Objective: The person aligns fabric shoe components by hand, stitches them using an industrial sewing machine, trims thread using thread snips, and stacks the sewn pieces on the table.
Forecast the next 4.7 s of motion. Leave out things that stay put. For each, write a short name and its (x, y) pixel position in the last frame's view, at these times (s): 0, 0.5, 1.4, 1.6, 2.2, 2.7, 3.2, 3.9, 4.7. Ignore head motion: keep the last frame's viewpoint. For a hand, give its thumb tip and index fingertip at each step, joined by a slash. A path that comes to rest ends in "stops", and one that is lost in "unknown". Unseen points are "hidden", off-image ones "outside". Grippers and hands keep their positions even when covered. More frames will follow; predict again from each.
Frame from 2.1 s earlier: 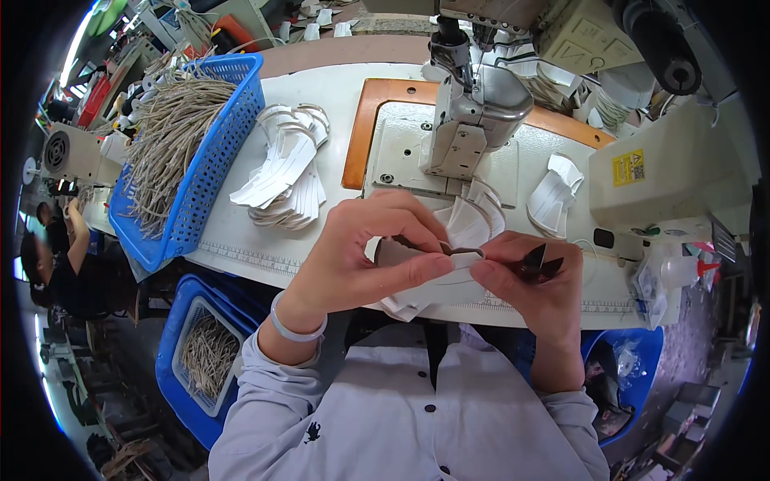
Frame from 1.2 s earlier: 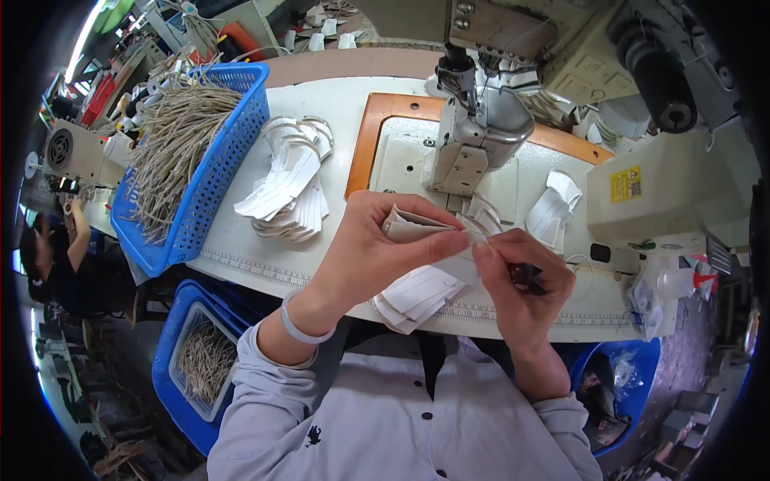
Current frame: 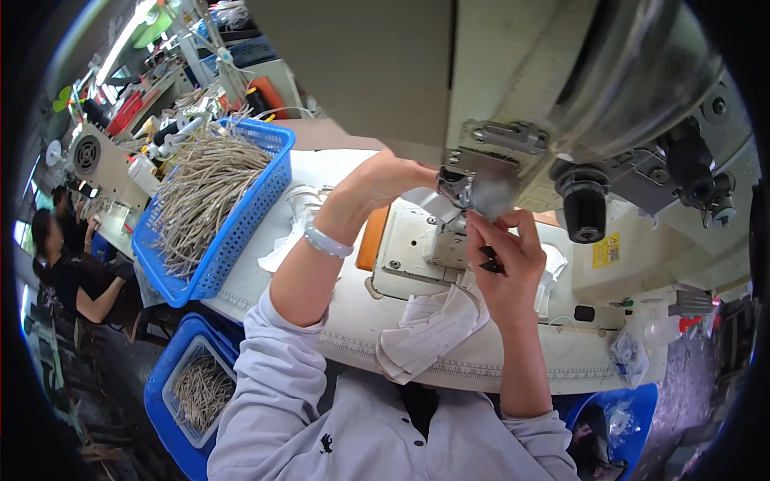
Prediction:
black thread snips: (492, 261) (502, 277) (492, 324) (483, 323) (491, 340) (503, 252) (500, 251) (427, 318) (517, 297)
white fabric shoe piece: (436, 204) (437, 295) (426, 320) (395, 328) (402, 327) (433, 230) (442, 221) (425, 260) (525, 256)
white fabric shoe piece: (431, 335) (431, 335) (431, 335) (431, 335) (431, 335) (431, 335) (431, 335) (431, 335) (444, 324)
left hand: (452, 184)/(456, 171) (442, 315)/(442, 293) (412, 328)/(412, 315) (397, 329)/(398, 319) (412, 324)/(409, 314) (449, 218)/(455, 205) (446, 206)/(459, 188) (410, 239)/(418, 232) (425, 343)/(422, 316)
right hand: (474, 235)/(472, 217) (475, 270)/(476, 282) (450, 322)/(459, 316) (433, 322)/(441, 321) (437, 332)/(446, 333) (462, 239)/(457, 252) (461, 229)/(454, 246) (421, 286)/(425, 273) (521, 284)/(525, 267)

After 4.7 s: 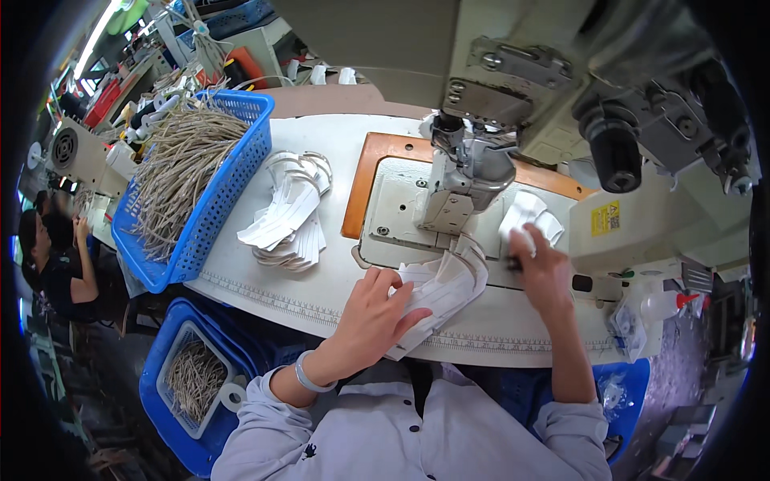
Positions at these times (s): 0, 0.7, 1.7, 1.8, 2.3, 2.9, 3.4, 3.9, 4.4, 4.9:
black thread snips: (514, 262) (510, 293) (488, 314) (490, 312) (491, 311) (503, 288) (512, 227) (488, 219) (494, 219) (509, 249)
white fabric shoe piece: (439, 292) (448, 289) (401, 323) (403, 319) (408, 322) (410, 272) (427, 174) (429, 170) (427, 161) (418, 274)
left hand: (419, 313)/(415, 284) (428, 308)/(426, 299) (416, 316)/(408, 307) (413, 320)/(408, 313) (416, 317)/(412, 311) (426, 285)/(429, 257) (442, 161)/(447, 144) (442, 156)/(451, 127) (442, 147)/(449, 124) (433, 272)/(434, 243)
right hand: (518, 249)/(522, 231) (482, 288)/(492, 280) (446, 313)/(450, 311) (444, 313)/(447, 309) (445, 314)/(448, 314) (454, 282)/(461, 281) (482, 196)/(485, 180) (471, 192)/(469, 171) (470, 191)/(467, 171) (461, 251)/(461, 255)

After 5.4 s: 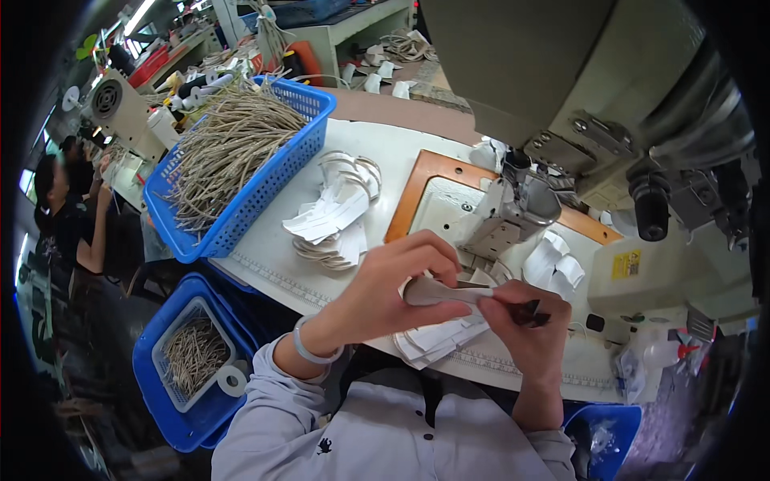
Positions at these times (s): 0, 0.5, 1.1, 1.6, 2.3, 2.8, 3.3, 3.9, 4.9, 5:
black thread snips: (527, 314) (540, 312) (554, 251) (547, 247) (545, 279) (531, 311) hidden hidden hidden hidden
white fabric shoe piece: (448, 295) (459, 299) (485, 226) (488, 206) (486, 216) (486, 276) (549, 271) stops
white fabric shoe piece: (439, 337) (439, 337) (439, 337) (439, 337) (439, 337) (439, 337) (474, 309) (478, 307) hidden hidden
left hand: (457, 295)/(466, 276) (452, 292)/(453, 279) (500, 209)/(502, 205) (502, 192)/(509, 181) (483, 186)/(482, 186) (461, 288)/(470, 254) (466, 336)/(470, 319) (466, 338)/(461, 326) (481, 360)/(491, 326) (525, 470)/(511, 443)
right hand: (484, 301)/(492, 298) (488, 302)/(495, 299) (512, 230)/(508, 239) (514, 215)/(504, 226) (505, 251)/(512, 249) (507, 289)/(512, 287) (636, 252)/(643, 239) (525, 314)/(519, 306) (496, 305)/(506, 285) (496, 301)/(507, 281)

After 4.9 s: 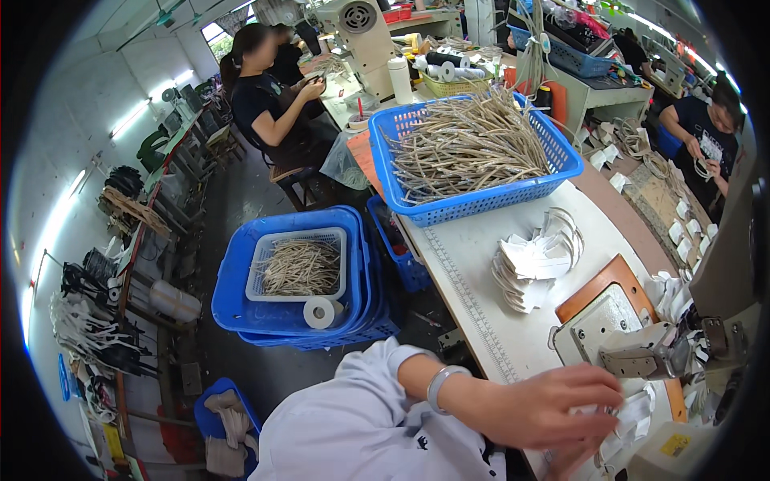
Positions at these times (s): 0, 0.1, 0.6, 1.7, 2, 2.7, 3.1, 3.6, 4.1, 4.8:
black thread snips: hidden hidden (582, 435) (583, 431) (586, 436) (578, 428) (581, 425) (584, 424) (590, 438) (578, 367)
left hand: (585, 439)/(611, 418) outside (556, 418)/(580, 397) (541, 408)/(561, 386) (542, 409)/(554, 392) (471, 201)/(466, 180) (534, 409)/(543, 393) (546, 410)/(556, 396) (601, 385)/(625, 356) (530, 94)/(530, 89)
right hand: (577, 412)/(595, 401) (582, 408)/(602, 398) (581, 416)/(606, 408) (584, 415)/(600, 406) (588, 420)/(594, 416) (573, 414)/(600, 406) (573, 412)/(598, 403) (573, 414)/(593, 405) (588, 414)/(605, 408) (544, 332)/(556, 315)

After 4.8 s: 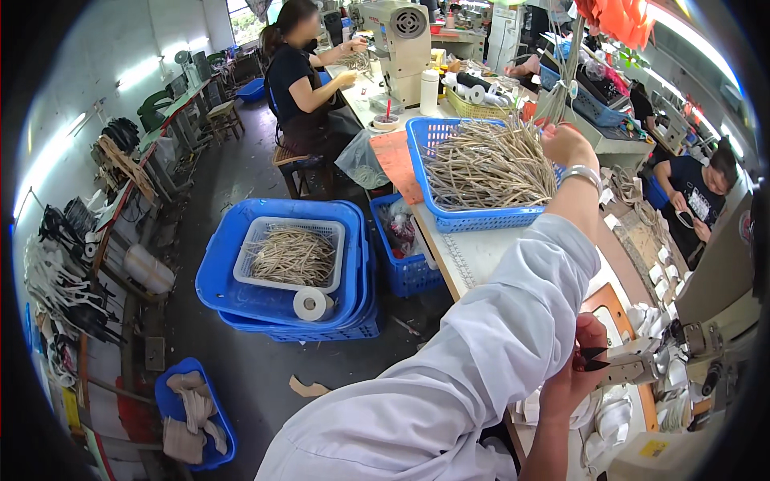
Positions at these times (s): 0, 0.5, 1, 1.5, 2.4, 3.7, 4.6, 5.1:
black thread snips: (590, 360) (546, 413) (583, 324) (596, 271) (578, 437) hidden (481, 409) (518, 414)
white tape roll: (310, 304) (310, 304) (310, 304) (310, 304) (321, 295) (480, 346) (474, 345) (509, 268)
left hand: (552, 128)/(552, 123) (562, 69)/(561, 63) (601, 449)/(627, 445) outside (334, 306)/(311, 286) (459, 373)/(448, 309) (466, 374)/(452, 307) (488, 303)/(515, 274)
right hand: (563, 329)/(571, 317) (535, 343)/(540, 329) (585, 281)/(587, 268) (605, 271)/(605, 259) (588, 421)/(582, 415) (469, 378)/(479, 368) (473, 376)/(484, 371) outside/(581, 476)

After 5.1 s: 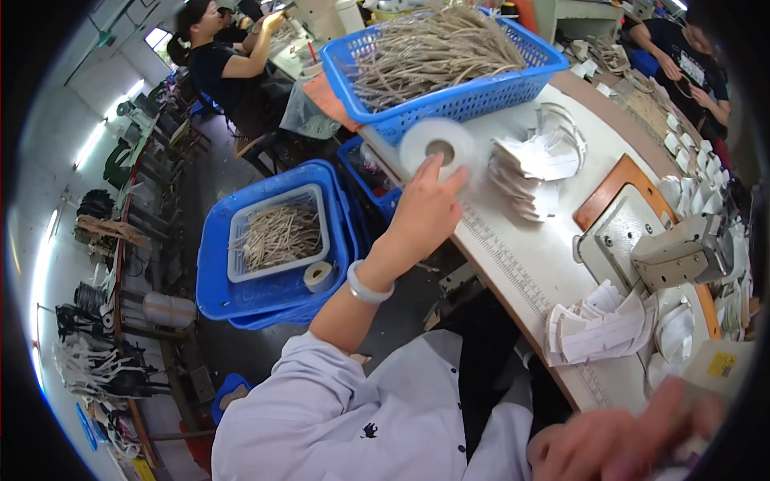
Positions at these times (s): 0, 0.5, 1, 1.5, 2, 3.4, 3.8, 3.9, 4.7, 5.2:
black thread snips: (530, 340) (577, 332) (612, 324) (629, 365) (639, 364) (682, 273) (679, 272) (678, 273) (657, 325) (661, 339)
white fabric shoe piece: (598, 333) (598, 333) (578, 318) (592, 301) (570, 329) (662, 195) (663, 198) (663, 201) (616, 272) (616, 287)
white tape roll: (438, 153) (426, 170) stops
left hand: (448, 207)/(461, 160) (537, 336)/(571, 320) (558, 321)/(570, 304) (575, 306)/(593, 292) (585, 321)/(583, 304) (672, 191)/(679, 179) (671, 189)/(681, 179) (669, 188)/(680, 178) (614, 286)/(632, 271) (617, 287)/(627, 277)
right hand: outside/(612, 451) (478, 479)/(494, 467) (607, 313)/(622, 312) (615, 323)/(637, 314) (602, 340)/(607, 334) (678, 237)/(687, 218) (674, 237)/(684, 216) (673, 239)/(684, 217) (629, 293)/(631, 296) (630, 309)/(636, 318)

